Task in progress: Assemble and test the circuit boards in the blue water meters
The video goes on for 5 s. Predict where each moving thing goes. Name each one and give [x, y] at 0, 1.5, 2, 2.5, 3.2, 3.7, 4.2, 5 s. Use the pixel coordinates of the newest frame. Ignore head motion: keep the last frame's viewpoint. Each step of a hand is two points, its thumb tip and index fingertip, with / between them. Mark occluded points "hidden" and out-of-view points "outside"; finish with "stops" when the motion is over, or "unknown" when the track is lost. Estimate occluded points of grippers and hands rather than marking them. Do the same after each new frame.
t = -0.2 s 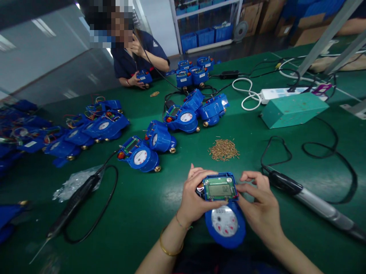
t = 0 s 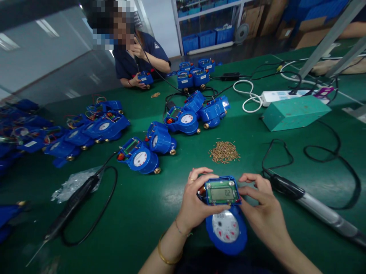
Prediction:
left hand: [232, 208]/[221, 180] [234, 209]/[221, 179] [233, 207]/[221, 179] [233, 212]/[220, 175] [236, 204]/[222, 178] [231, 201]/[223, 180] [232, 205]/[221, 173] [225, 211]/[219, 181]
right hand: [237, 193]/[233, 194] [243, 202]/[239, 199] [236, 203]/[234, 187] [241, 202]/[237, 184] [240, 202]/[237, 185] [241, 202]/[237, 184] [242, 200]/[237, 182] [244, 203]/[239, 182]

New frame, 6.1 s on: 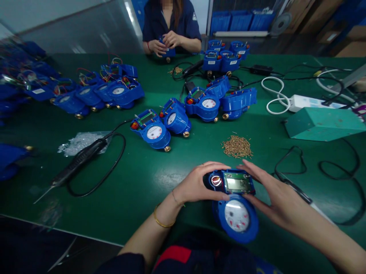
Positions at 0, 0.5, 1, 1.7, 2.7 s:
blue water meter with LCD circuit board: [235, 201] [233, 204] [235, 207] [237, 207] [238, 210]
left hand: [234, 203]/[232, 170] [238, 203]/[231, 173] [239, 208]/[233, 175] stops
right hand: [247, 191]/[244, 162] [252, 185]/[242, 164] [237, 157]/[236, 160] [224, 171]/[235, 175] [223, 175]/[237, 177]

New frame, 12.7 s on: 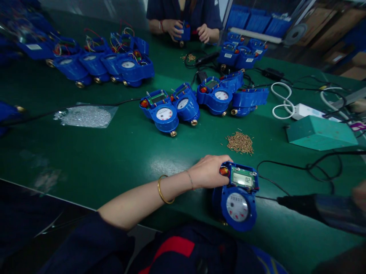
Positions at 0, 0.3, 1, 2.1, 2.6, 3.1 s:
blue water meter with LCD circuit board: [238, 195] [236, 193] [234, 195] [231, 192] [231, 192] [237, 194]
black and silver electric screwdriver: hidden [313, 189] [289, 192] stops
left hand: [227, 180]/[234, 167] [226, 181]/[233, 165] [247, 189]/[254, 160] unknown

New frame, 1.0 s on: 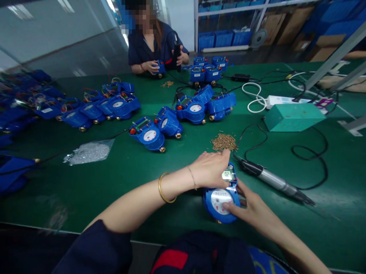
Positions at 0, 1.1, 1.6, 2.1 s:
right hand: [222, 202]/[227, 175] [224, 203]/[226, 180] [229, 202]/[235, 175] [235, 190]/[228, 180]

